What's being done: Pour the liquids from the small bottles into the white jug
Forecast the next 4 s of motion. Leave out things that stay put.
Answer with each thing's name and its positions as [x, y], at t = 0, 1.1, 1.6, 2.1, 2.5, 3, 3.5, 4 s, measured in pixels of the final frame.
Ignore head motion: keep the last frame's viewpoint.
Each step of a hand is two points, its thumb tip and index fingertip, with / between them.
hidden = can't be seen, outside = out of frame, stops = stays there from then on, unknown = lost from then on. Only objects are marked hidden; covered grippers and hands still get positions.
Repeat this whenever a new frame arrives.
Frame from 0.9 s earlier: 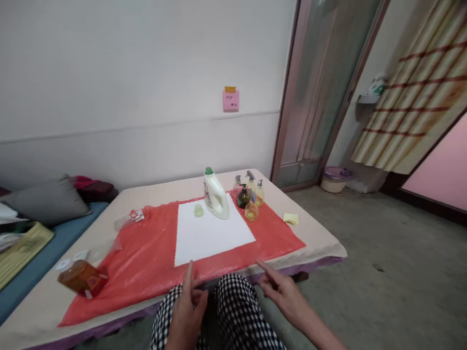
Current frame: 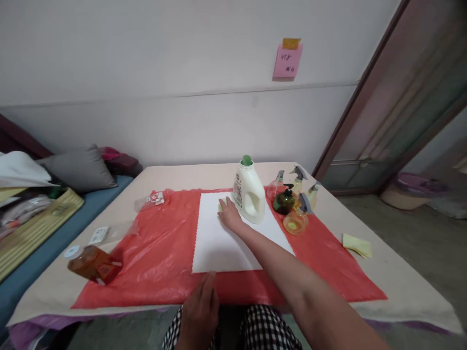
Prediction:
white jug with green spout: [249, 192] [249, 192] [249, 192] [245, 196] [230, 227] [227, 232] stops
pale green jug cap: [221, 207] [236, 260] [208, 205] stops
left hand: [212, 289]/[214, 272] [213, 291]/[215, 277] [210, 288]/[214, 274] [210, 287]/[214, 274] [208, 287]/[211, 272] [207, 288]/[214, 278] [209, 285]/[211, 267] [207, 285]/[206, 267]
right hand: [220, 212]/[219, 200] [240, 260]/[235, 249] [216, 216]/[217, 203] [245, 194]/[248, 195] [222, 242]/[224, 236] [233, 275]/[231, 259] [282, 322]/[274, 303] [290, 302]/[285, 296]

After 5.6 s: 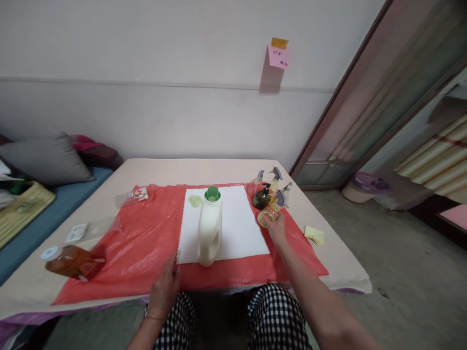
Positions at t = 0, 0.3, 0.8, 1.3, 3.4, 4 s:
round yellow spray bottle: hidden [262, 236] [255, 272] [245, 311] outside [206, 309]
gray spray head with peach trigger: hidden [286, 212] [273, 238] [260, 275] [266, 316] [337, 242]
left hand: [177, 267]/[175, 253] [177, 267]/[175, 254] [177, 274]/[176, 260] outside/[226, 288] [216, 317]/[246, 342] [196, 302]/[214, 296]

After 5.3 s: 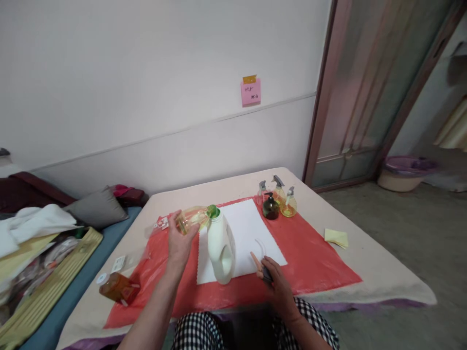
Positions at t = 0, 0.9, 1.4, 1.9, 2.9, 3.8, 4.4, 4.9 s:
round yellow spray bottle: [191, 219] [201, 217] [199, 198] [190, 213] [216, 280] [220, 290] [235, 298] [234, 298]
gray spray head with peach trigger: [263, 270] [264, 271] [264, 270] [292, 262] [265, 269] [269, 272] [274, 264] [274, 262]
left hand: [197, 222]/[181, 211] [206, 222]/[194, 203] [207, 202]/[186, 181] [189, 209]/[176, 204] [199, 273]/[208, 264] [210, 286]/[208, 267] [235, 327]/[217, 304] [239, 325]/[212, 289]
right hand: [262, 273]/[260, 260] [263, 273]/[260, 260] [264, 273]/[260, 260] [280, 260]/[282, 254] [250, 279]/[250, 269] [253, 282]/[252, 270] [263, 274]/[259, 273] [264, 275]/[260, 271]

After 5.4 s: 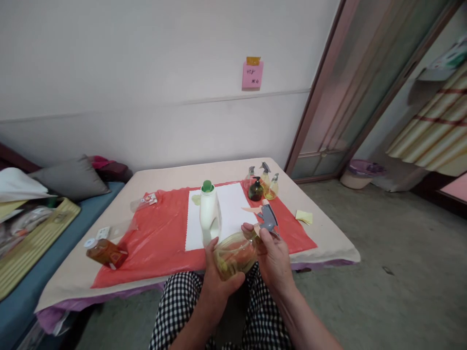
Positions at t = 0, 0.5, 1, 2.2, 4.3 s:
round yellow spray bottle: [235, 254] [237, 255] [237, 259] [244, 259] hidden
left hand: [244, 273]/[219, 240] [233, 273]/[223, 245] [244, 278]/[221, 245] [249, 282]/[239, 248] unknown
right hand: [261, 227]/[253, 225] [262, 229]/[254, 230] [262, 233]/[251, 233] [270, 227]/[257, 229] [246, 242]/[245, 236]

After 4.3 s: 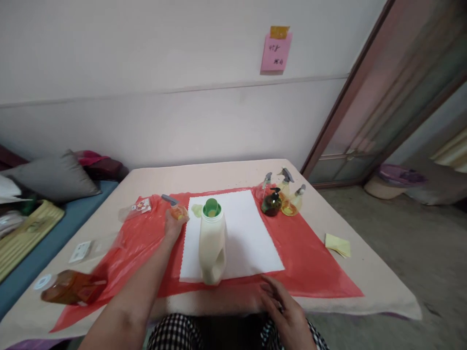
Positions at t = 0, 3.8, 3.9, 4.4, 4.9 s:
ribbed yellow spray bottle: [292, 204] outside outside [181, 249] [182, 228]
gray spray head with mint trigger: [301, 190] outside outside [299, 280] [302, 288]
right hand: [263, 294]/[260, 277] outside outside/[296, 347] [293, 275]/[288, 263] [294, 278]/[287, 267]

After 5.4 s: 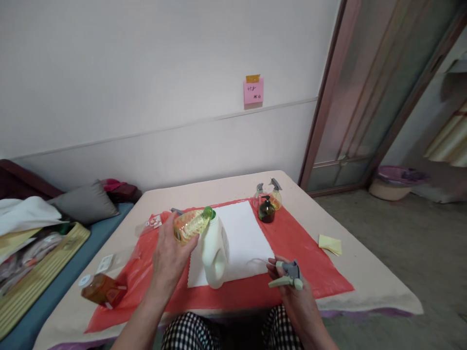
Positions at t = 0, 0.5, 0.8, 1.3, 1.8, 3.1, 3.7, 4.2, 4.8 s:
ribbed yellow spray bottle: [190, 225] [195, 200] [199, 193] [180, 240] [196, 271] hidden [233, 298] [238, 298] [237, 298]
gray spray head with mint trigger: [289, 274] [294, 279] [300, 279] [308, 274] [290, 288] [282, 293] [287, 269] [289, 266] [285, 266]
left hand: [193, 232]/[174, 212] [201, 200]/[185, 183] [205, 192]/[191, 176] [166, 241]/[167, 236] [179, 272]/[188, 263] unknown
right hand: [279, 265]/[278, 258] [285, 268]/[281, 260] [287, 270]/[285, 261] [287, 261]/[286, 250] [266, 272]/[266, 257] [254, 283]/[250, 270] [269, 266]/[258, 264] stops

